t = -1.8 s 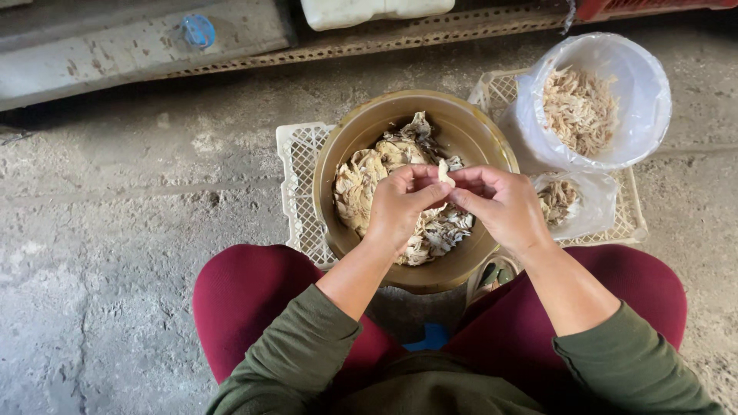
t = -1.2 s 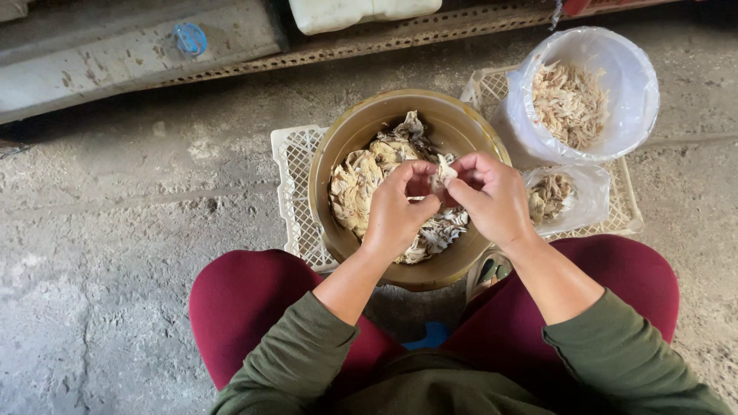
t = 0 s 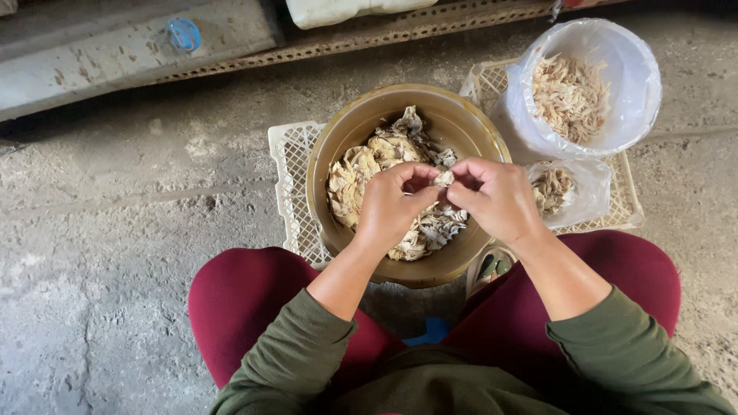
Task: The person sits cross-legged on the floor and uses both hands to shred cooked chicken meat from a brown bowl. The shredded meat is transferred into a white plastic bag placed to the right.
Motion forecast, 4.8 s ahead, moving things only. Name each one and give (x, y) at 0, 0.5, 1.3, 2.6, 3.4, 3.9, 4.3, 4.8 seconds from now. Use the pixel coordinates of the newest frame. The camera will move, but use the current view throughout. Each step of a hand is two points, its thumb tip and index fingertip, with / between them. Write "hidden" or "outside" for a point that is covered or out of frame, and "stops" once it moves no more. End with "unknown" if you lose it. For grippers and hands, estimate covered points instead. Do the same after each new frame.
small pale chicken piece: (444, 179) (433, 175) (426, 170) (550, 111) hidden hidden hidden hidden
pale chicken strip: hidden hidden hidden hidden hidden (413, 163) (425, 165) (434, 171)
left hand: (437, 191)/(437, 178) (425, 185)/(429, 174) (422, 172)/(421, 164) (422, 186)/(415, 175) (391, 193)/(390, 185) (408, 177)/(409, 171) (425, 181)/(423, 171) (433, 182)/(430, 176)
right hand: (452, 189)/(451, 180) (442, 193)/(438, 173) (443, 194)/(439, 164) (530, 116)/(536, 105) (432, 199)/(430, 196) (578, 71)/(584, 52) (441, 186)/(437, 167) (439, 188)/(442, 177)

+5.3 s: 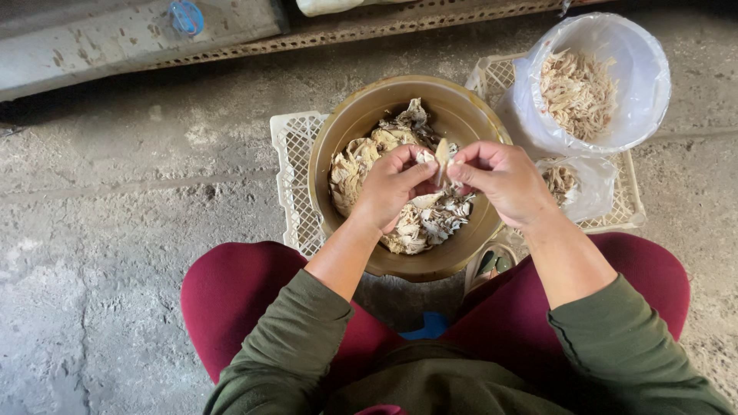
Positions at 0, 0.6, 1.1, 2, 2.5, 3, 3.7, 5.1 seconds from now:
pale chicken strip: (439, 158) (445, 163) (446, 164) (449, 166) (452, 164) (660, 61) hidden hidden
left hand: (430, 163)/(431, 163) (435, 168)/(439, 162) (431, 173)/(432, 168) (433, 178)/(433, 165) (435, 170)/(436, 168) (424, 169)/(438, 162) (420, 163)/(423, 154) (443, 184)/(450, 170)
right hand: (454, 169)/(454, 166) (452, 173)/(454, 166) (445, 179)/(450, 171) (449, 176)/(442, 164) (441, 177)/(441, 162) (653, 79)/(660, 52) (471, 177)/(467, 176) (456, 183)/(451, 157)

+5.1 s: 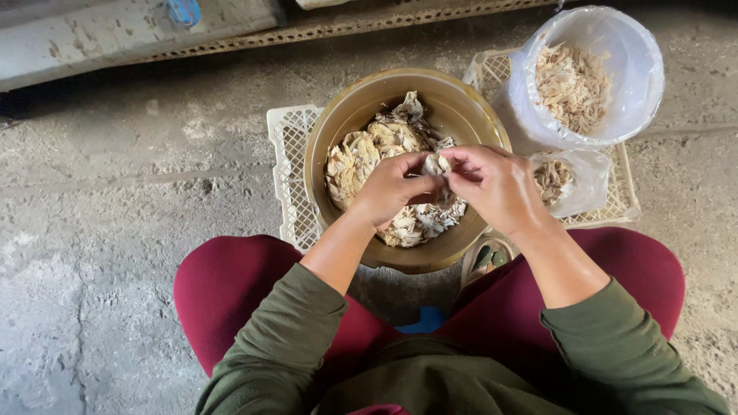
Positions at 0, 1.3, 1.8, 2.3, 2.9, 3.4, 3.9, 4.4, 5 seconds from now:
small chicken morsel: hidden hidden (455, 171) (557, 90) (652, 32) (648, 40) (623, 72) hidden hidden
left hand: (438, 178)/(445, 164) (435, 169)/(440, 131) (440, 185)/(449, 152) (432, 175)/(442, 140) (423, 173)/(430, 143) (424, 172)/(432, 143) (419, 168)/(426, 141) (427, 161)/(433, 133) (438, 183)/(446, 139)
right hand: (450, 176)/(445, 150) (463, 173)/(451, 145) (452, 176)/(441, 155) (550, 95)/(536, 88) (657, 40)/(660, 29) (645, 47)/(650, 35) (626, 60)/(621, 55) (468, 146)/(462, 134) (441, 160)/(441, 145)

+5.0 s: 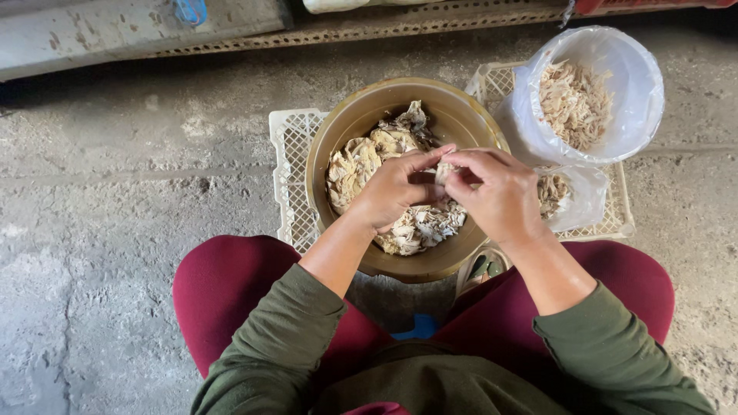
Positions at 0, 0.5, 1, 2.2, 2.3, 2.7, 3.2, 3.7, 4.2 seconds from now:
grey-brown chicken chunk: (445, 173) (450, 168) (443, 173) (444, 166) (442, 167) (439, 165) (427, 174) (436, 167) (427, 168)
left hand: (443, 193)/(452, 149) (431, 186)/(441, 153) (432, 179)/(440, 171) (427, 175)/(430, 165) (428, 172)/(431, 160) (435, 174)/(435, 166) (431, 168)/(430, 159) (446, 171)/(439, 157) (440, 174)/(438, 160)
right hand: (447, 171)/(448, 155) (453, 186)/(449, 147) (445, 180)/(436, 160) (456, 163)/(446, 157) (454, 174)/(444, 161) (463, 163)/(457, 154) (512, 131)/(505, 127) (470, 168)/(445, 147) (454, 173)/(444, 159)

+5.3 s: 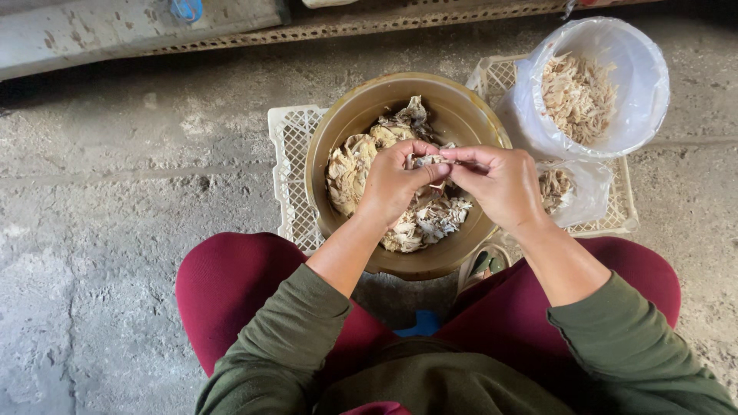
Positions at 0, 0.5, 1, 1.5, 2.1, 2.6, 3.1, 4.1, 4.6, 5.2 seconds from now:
left hand: (443, 168)/(439, 157) (439, 160)/(440, 156) (436, 166)/(440, 156) (416, 161)/(435, 149) (419, 176)/(441, 138) (427, 174)/(438, 134) (430, 162)/(432, 141) (418, 161)/(429, 140) (430, 155)/(429, 155) (427, 164)/(442, 152)
right hand: (453, 167)/(447, 151) (461, 154)/(452, 147) (457, 163)/(452, 156) (453, 170)/(446, 153) (598, 93)/(616, 52) (441, 178)/(441, 149) (444, 170)/(441, 157) (482, 143)/(482, 139) (455, 160)/(450, 146) (543, 119)/(541, 107)

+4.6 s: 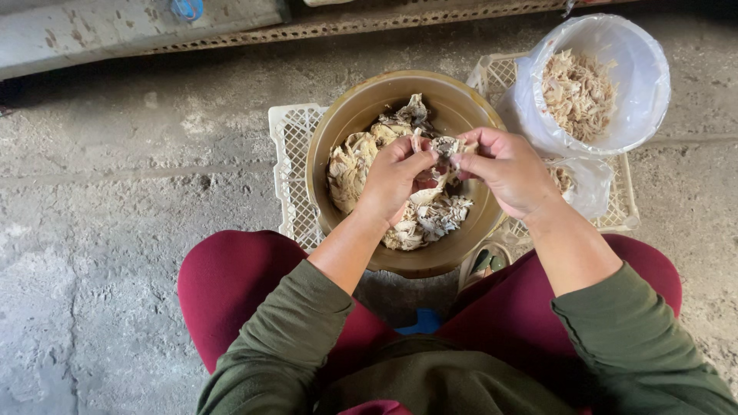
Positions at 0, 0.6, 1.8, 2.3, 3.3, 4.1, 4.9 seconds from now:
left hand: (431, 153)/(430, 153) (429, 162)/(443, 150) (439, 172)/(437, 161) (429, 155)/(432, 147) (431, 158)/(437, 149) (423, 148)/(426, 148) (365, 118)/(365, 110)
right hand: (457, 158)/(451, 145) (544, 118)/(543, 105) (466, 139)/(459, 138) (458, 163)/(449, 146) (442, 167)/(446, 147) (448, 158)/(440, 144) (616, 81)/(616, 69)

